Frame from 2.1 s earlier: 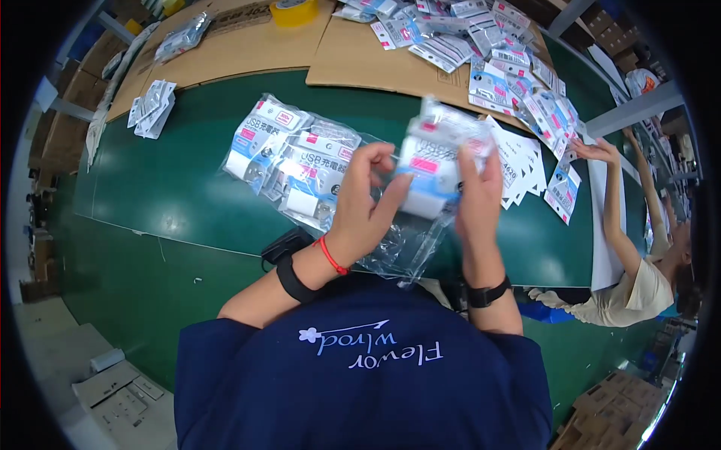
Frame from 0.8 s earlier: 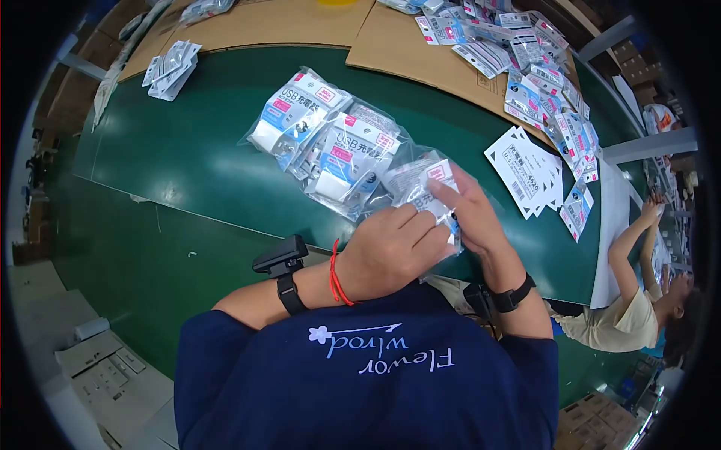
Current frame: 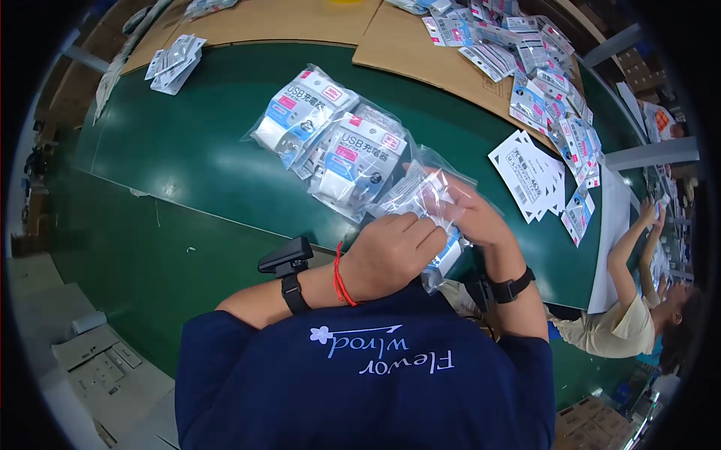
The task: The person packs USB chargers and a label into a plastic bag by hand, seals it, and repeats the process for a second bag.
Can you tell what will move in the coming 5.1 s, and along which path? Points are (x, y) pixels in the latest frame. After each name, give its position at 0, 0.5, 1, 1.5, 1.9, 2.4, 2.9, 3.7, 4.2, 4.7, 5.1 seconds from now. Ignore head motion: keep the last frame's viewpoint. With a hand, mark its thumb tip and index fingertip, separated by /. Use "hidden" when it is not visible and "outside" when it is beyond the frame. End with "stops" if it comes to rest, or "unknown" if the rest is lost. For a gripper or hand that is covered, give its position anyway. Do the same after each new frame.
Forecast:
stack of packaged USB chargers: (425, 214) (376, 173) (357, 153) (346, 156) (348, 160) (340, 154) (342, 150) (352, 133) stops
clear plastic bag of chargers: (358, 163) (352, 159) (345, 155) (339, 156) (338, 158) (333, 154) (336, 152) (363, 164) (380, 169) stops
white printed label: (523, 173) (523, 173) (523, 173) (523, 173) (523, 173) (523, 173) (523, 173) (523, 173) (522, 176) (537, 183) (478, 145)
left hand: (426, 246)/(433, 238) (425, 255)/(442, 239) (428, 259)/(445, 243) (430, 257)/(446, 241) (427, 261)/(446, 245) (420, 261)/(440, 246) (425, 258)/(446, 243) (356, 186)/(352, 144) (376, 158)/(379, 111) (373, 147)/(374, 100) (450, 135)/(458, 123)
right hand: (427, 195)/(418, 166) (414, 166)/(406, 161) (394, 157)/(382, 167) (373, 168)/(368, 181) (374, 181)/(365, 189) (373, 185)/(363, 182) (362, 170)/(369, 186) (456, 231)/(435, 215) (538, 191)/(542, 186) (537, 184)/(534, 173) (521, 169)/(519, 149)

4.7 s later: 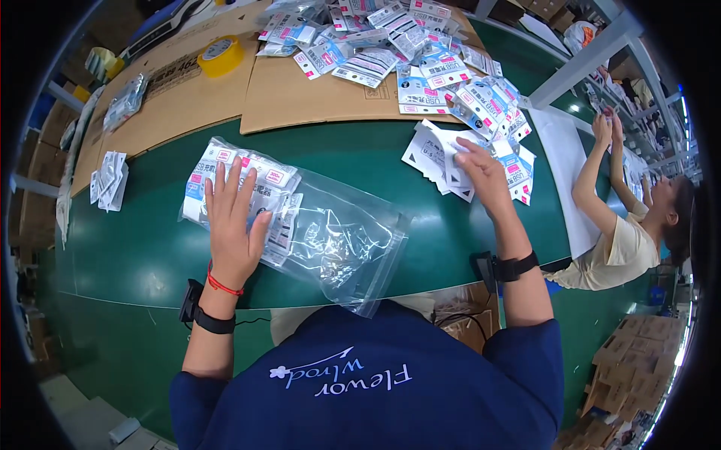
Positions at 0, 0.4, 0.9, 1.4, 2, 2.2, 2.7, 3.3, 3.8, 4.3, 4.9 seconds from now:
clear plastic bag of chargers: (295, 223) (295, 223) (295, 223) (286, 225) (283, 216) (282, 214) (289, 201) (297, 198) (299, 215) (304, 227) (304, 230)
white printed label: (460, 161) (351, 169) (346, 184) (424, 256) (293, 207) (280, 214) (252, 195) (238, 177) (238, 186) stops
left hand: (270, 210)/(254, 170) (311, 180)/(326, 158) (302, 185)/(310, 172) (178, 200)/(183, 187) (178, 227)/(179, 217) (188, 202)/(187, 189) (202, 171)/(202, 165) (209, 157)/(217, 153) (274, 207)/(264, 170) (352, 315)/(349, 312) (354, 312)/(349, 307)
right hand: (456, 163)/(450, 154) (399, 173)/(388, 154) (412, 182)/(411, 179) (469, 246)/(468, 249) (345, 207)/(342, 209) (328, 206)/(325, 207) (310, 199)/(307, 199) (290, 191)/(292, 182) (368, 232)/(358, 219) (379, 303)/(374, 296) (382, 301)/(385, 291)

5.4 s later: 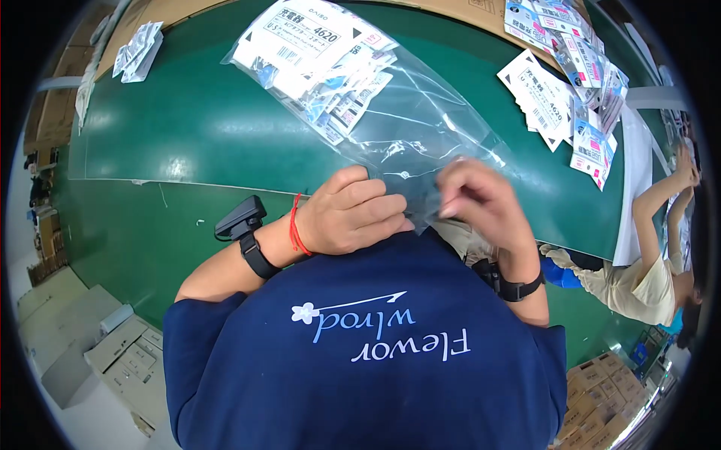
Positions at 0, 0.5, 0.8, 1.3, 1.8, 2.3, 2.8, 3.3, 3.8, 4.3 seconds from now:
clear plastic bag of chargers: (366, 107) (377, 113) (386, 113) (353, 97) (330, 107) (327, 106) (313, 53) (331, 48) (330, 51) (333, 54)
white printed label: (295, 40) (295, 40) (295, 40) (281, 44) (289, 47) (311, 67) (317, 32) (329, 33) stops
thin adhesive backing strip: (456, 193) (599, 247) (475, 261) hidden hidden hidden hidden hidden hidden hidden
left hand: (397, 224)/(395, 217) (370, 232)/(372, 213) (367, 208)/(370, 189) (338, 162)/(339, 152) (303, 172)/(293, 157) (322, 175)/(334, 153) (239, 39)/(264, 35) outside/(282, 5) outside/(285, 1) (274, 13)/(274, 16)
right hand: (450, 201)/(455, 195) (579, 260)/(577, 261) (476, 266)/(478, 258) (559, 99)/(552, 77) (453, 113)/(439, 77) (389, 150)/(360, 138) outside/(354, 6) outside outside/(393, 2) (380, 6)/(393, 11)

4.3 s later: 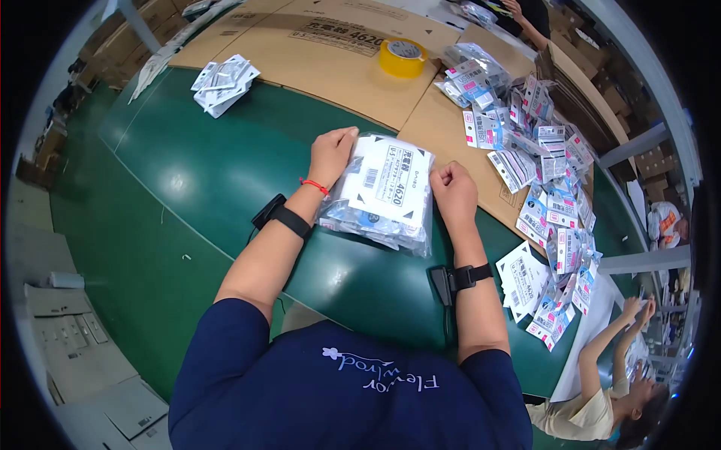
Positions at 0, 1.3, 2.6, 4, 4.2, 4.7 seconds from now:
clear plastic bag of chargers: (381, 193) (380, 221) (531, 81) stops
white printed label: (390, 180) (369, 216) hidden hidden hidden hidden
heap of packaged USB chargers: (545, 161) (545, 161) (545, 183) (494, 134) (497, 136) (510, 142)
left hand: (355, 136)/(352, 135) (336, 184)/(348, 177) (398, 177)/(403, 132) (422, 199)/(434, 145) (418, 190)/(425, 137) unknown
right hand: (436, 173)/(443, 180) (424, 191)/(416, 174) (572, 256)/(593, 255) (544, 156)/(553, 166) (542, 147)/(548, 156) (576, 233)/(582, 228)

